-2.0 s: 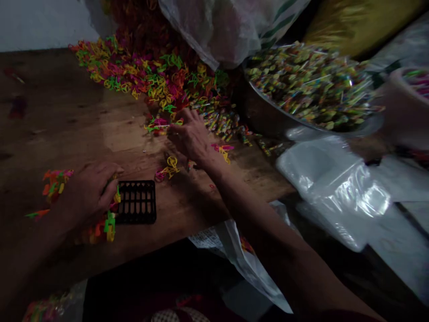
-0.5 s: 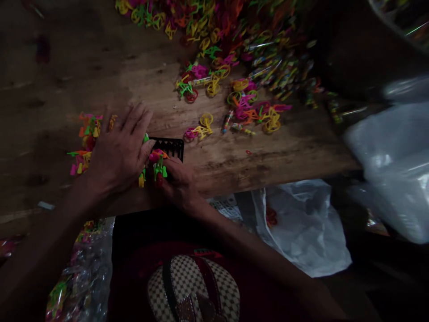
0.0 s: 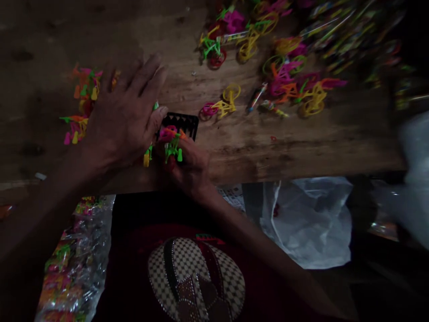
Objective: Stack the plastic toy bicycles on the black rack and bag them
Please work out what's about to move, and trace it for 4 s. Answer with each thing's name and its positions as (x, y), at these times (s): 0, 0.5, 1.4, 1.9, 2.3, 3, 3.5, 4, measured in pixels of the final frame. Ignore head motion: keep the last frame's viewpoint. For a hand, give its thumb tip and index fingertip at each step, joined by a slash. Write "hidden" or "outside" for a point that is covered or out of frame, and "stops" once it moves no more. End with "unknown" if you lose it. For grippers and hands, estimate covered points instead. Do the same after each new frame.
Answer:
green toy bicycle with pink and red wheels: (172, 146) (174, 146) (167, 144) (167, 139) (164, 143) (162, 145) (158, 146) hidden
left hand: (162, 109)/(164, 69) (163, 109)/(165, 71) (175, 144)/(184, 123) (165, 151)/(178, 132) (171, 158)/(177, 131) (176, 152)/(176, 117) (172, 153)/(175, 124) (172, 147)/(194, 96)
right hand: (165, 154)/(157, 153) (166, 154)/(162, 151) (157, 154)/(148, 146) (154, 152)/(148, 146) (154, 155)/(149, 147) (162, 151)/(158, 153) (158, 153)/(152, 147) unknown

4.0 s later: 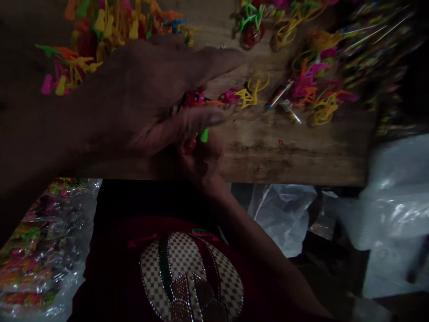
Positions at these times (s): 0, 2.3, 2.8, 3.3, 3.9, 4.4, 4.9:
yellow toy bicycle with a pink wheel: (245, 93) (245, 93) (258, 65) (314, 65) (279, 113) (282, 118) (285, 128)
wrapped candy stick: (279, 95) hidden (336, 71) (301, 92) (278, 120) (286, 128) (289, 130)
left hand: (217, 121)/(249, 54) (217, 124)/(265, 86) (251, 72)/(245, 77) (355, 73)/(299, 78) (297, 116)/(278, 114) (286, 116)/(285, 118) (270, 125)/(280, 126)

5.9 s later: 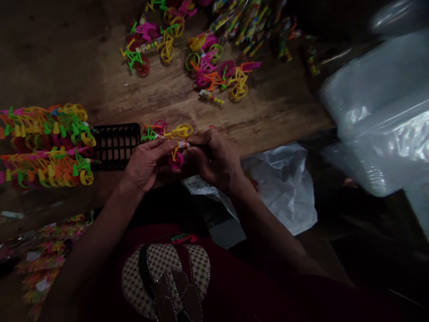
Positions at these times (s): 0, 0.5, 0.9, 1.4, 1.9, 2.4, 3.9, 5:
yellow toy bicycle with a pink wheel: (178, 146) (182, 148) (178, 139) (186, 146) (169, 161) (173, 156) (118, 163) hidden
wrapped candy stick: (184, 145) (187, 146) (185, 141) (183, 154) (168, 165) hidden (124, 166) hidden
left hand: (181, 143)/(181, 142) (193, 144)/(183, 146) (190, 132)/(179, 140) (168, 147)/(168, 134) (158, 150)/(160, 143) (163, 150)/(160, 142) (33, 177)/(16, 146) (100, 174)/(113, 157)
right hand: (187, 151)/(182, 149) (189, 152)/(192, 155) (188, 149)/(181, 141) (174, 170)/(173, 167) (166, 176)/(165, 177) (166, 169)/(160, 171) (125, 172)/(114, 170) (107, 172)/(99, 168)

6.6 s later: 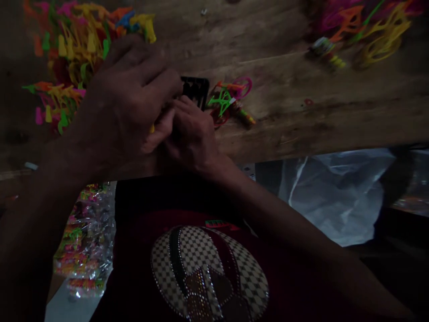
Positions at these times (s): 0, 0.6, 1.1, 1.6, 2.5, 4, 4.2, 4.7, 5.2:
yellow toy bicycle with a pink wheel: (153, 127) (163, 119) (181, 96) (183, 122) (171, 119) (166, 117) (165, 124) (166, 137) (297, 42)
wrapped candy stick: hidden hidden hidden hidden hidden hidden hidden (167, 132) (328, 59)
black rack with stacked toy bicycles: (121, 85) (121, 85) (121, 85) (121, 85) (117, 97) (121, 98) (118, 102) (111, 79) (111, 79)
left hand: (169, 107)/(169, 94) (172, 114)/(170, 86) (200, 141)/(218, 31) (134, 178)/(142, 182) (156, 156)/(152, 144) (154, 155)/(151, 144) (148, 168)/(150, 157) (146, 171)/(154, 158) (164, 131)/(163, 82)
right hand: (151, 125)/(160, 137) (157, 129)/(163, 136) (158, 132)/(156, 129) (164, 130)/(160, 135) (163, 131)/(158, 134) (161, 130)/(162, 137) (161, 133)/(154, 136) (155, 138)/(147, 126) (301, 73)/(288, 78)

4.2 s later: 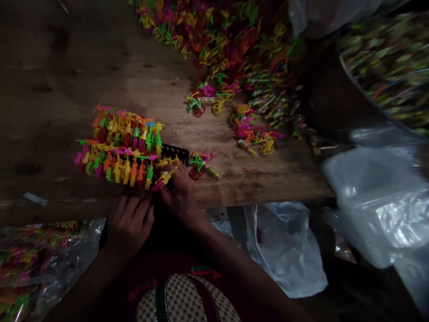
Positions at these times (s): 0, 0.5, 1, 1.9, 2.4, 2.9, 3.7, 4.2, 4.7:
yellow toy bicycle with a pink wheel: (165, 173) (168, 180) (239, 141) (232, 148) stops
green toy bicycle with red wheels and yellow handlebar: (195, 103) (195, 103) (195, 103) (191, 95) (207, 116) (195, 173) (164, 175) (167, 174) (169, 176)
wrapped candy stick: hidden (169, 179) (251, 154) hidden hidden (243, 160) stops
black rack with stacked toy bicycles: (135, 154) (143, 146) (143, 146) (143, 146) (143, 146) (143, 146) (141, 148) stops
left hand: (148, 205)/(150, 196) (153, 205)/(162, 195) (164, 177)/(167, 148) (215, 173)/(215, 169) (216, 161)/(218, 158) (149, 159)/(153, 129) (147, 161)/(149, 130) (146, 161)/(149, 129) (147, 160)/(153, 131)
right hand: (161, 178)/(157, 180) (159, 181)/(155, 172) (241, 157)/(236, 158) (205, 94)/(200, 93) (220, 116)/(213, 116) (196, 180)/(190, 171) (161, 177)/(159, 181) (163, 177)/(161, 181) (164, 178)/(162, 184)

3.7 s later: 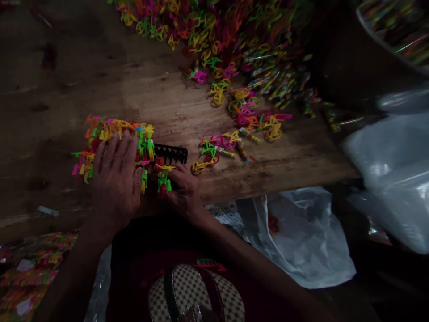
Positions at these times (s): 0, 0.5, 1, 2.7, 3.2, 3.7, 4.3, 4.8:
green toy bicycle with red wheels and yellow handlebar: (162, 176) (165, 175) (168, 177) (166, 172) (208, 178) (205, 179) (201, 179) (196, 181)
left hand: (140, 168)/(138, 137) (139, 168)/(138, 136) (140, 167)/(142, 137) (172, 166)/(175, 160) (163, 203)/(164, 191) (158, 192)/(155, 178) (144, 189)/(145, 181) (142, 187)/(142, 181)
right hand: (159, 179)/(158, 184) (160, 180)/(159, 184) (162, 180)/(161, 187) (162, 179)/(155, 178) (181, 175)/(177, 176) unknown

